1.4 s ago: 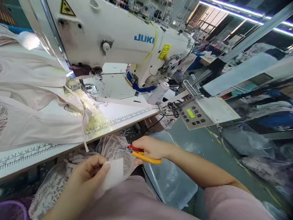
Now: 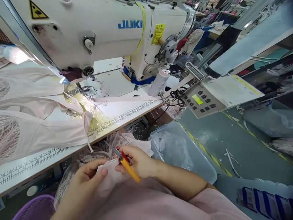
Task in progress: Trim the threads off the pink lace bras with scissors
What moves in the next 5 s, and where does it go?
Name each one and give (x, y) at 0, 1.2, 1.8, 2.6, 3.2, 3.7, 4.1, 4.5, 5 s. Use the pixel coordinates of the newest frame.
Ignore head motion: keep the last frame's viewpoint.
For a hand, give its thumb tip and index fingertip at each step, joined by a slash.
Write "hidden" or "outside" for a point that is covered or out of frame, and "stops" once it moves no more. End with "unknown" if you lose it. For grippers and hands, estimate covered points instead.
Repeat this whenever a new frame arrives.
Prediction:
red and yellow scissors: (125, 161) (140, 156) (142, 157) (141, 157) (119, 98) stops
pink lace bra: (105, 174) (106, 168) (108, 168) (109, 169) (106, 168) (93, 174) (81, 183) (69, 190) (75, 182)
pink lace bra: (27, 131) (27, 131) (27, 131) (27, 131) (27, 131) (27, 131) outside outside outside
left hand: (109, 166)/(110, 163) (113, 165)/(115, 166) (114, 165)/(118, 164) (115, 166)/(118, 167) (101, 161)/(101, 166) (84, 161)/(87, 161) (44, 133)/(43, 125) (65, 175)/(72, 161) (60, 174)/(58, 169)
right hand: (115, 172)/(125, 162) (138, 170)/(144, 152) (143, 161)/(147, 154) (143, 159)/(148, 154) (119, 100)/(123, 98) (94, 171)/(96, 169) (92, 165)/(97, 165) (79, 176)/(86, 177) (84, 166)/(82, 159)

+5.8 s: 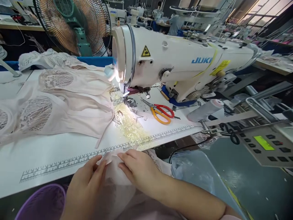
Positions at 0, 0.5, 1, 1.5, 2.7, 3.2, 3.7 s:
pink lace bra: (117, 180) (118, 175) (116, 177) (117, 176) (128, 200) (150, 216) (131, 177)
left hand: (105, 168)/(105, 158) (105, 173)/(106, 159) (101, 173)/(106, 156) (99, 171)/(105, 158) outside (119, 193)/(117, 196) unknown
right hand: (121, 165)/(117, 157) (120, 161)/(119, 154) (121, 159)/(119, 153) (121, 158)/(118, 152) (132, 149)/(125, 152) (172, 180)/(164, 184) (130, 122)/(129, 126)

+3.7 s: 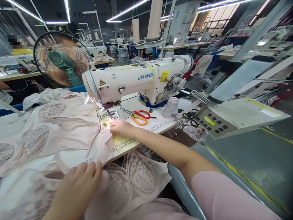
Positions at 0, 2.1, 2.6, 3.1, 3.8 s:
pink lace bra: (117, 177) (127, 163) (118, 175) stops
small dark flat blade: hidden hidden (123, 127) (108, 137) hidden
right hand: (112, 131)/(112, 134) (147, 111)/(149, 108) (123, 129)/(124, 131) (110, 140)/(109, 141) (108, 144)/(109, 144)

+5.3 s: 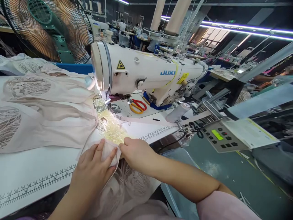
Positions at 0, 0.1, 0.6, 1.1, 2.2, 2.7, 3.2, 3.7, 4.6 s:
pink lace bra: (119, 180) (119, 181) (120, 182) (121, 182) (121, 188) (122, 186) (122, 184) (124, 183) (121, 184)
left hand: (111, 162)/(115, 148) (111, 162)/(116, 148) (109, 162)/(113, 149) (110, 161)/(116, 147) (113, 166)/(113, 150) (115, 169)/(117, 148) stops
right hand: (125, 152)/(124, 152) (125, 151)/(124, 151) (116, 148)/(115, 147) (123, 150)/(122, 149) (122, 152)/(122, 154) (122, 146)/(123, 147) (123, 145)/(124, 146) (123, 148)/(120, 147) (107, 138)/(107, 139)

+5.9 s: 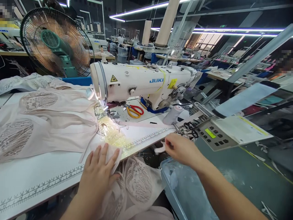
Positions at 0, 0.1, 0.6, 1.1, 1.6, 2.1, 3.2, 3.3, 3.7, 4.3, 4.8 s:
pink lace bra: (123, 183) (125, 181) (125, 179) (126, 176) (109, 180) (99, 179) (100, 145) (101, 146) (101, 145) (102, 142) (102, 142)
left hand: (113, 169)/(118, 150) (114, 168)/(120, 149) (118, 167)/(122, 147) (119, 158)/(115, 143) (107, 152)/(112, 141) (104, 145)/(111, 134) (110, 130)/(109, 122) stops
right hand: (167, 145)/(167, 149) (175, 152)/(176, 156) (150, 114)/(147, 107) (122, 148)/(123, 131) (104, 202)/(101, 187) (114, 150)/(101, 159) (107, 150)/(104, 156) (113, 150)/(112, 155) (118, 123)/(118, 126) (116, 127)/(116, 129) (119, 125)/(116, 128)

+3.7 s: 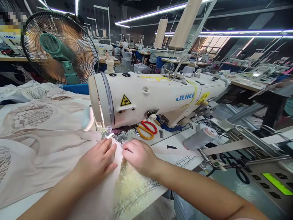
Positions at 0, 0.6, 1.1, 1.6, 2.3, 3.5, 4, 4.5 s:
pink lace bra: (101, 189) (103, 182) (102, 183) (103, 182) (106, 180) (97, 199) (54, 215) (59, 164)
right hand: (126, 152)/(125, 155) (123, 156)/(123, 159) (127, 155)/(123, 158) (127, 157)/(123, 159) (129, 160)/(122, 158) (126, 164)/(121, 161) (126, 165)/(123, 161) (125, 164)/(121, 161)

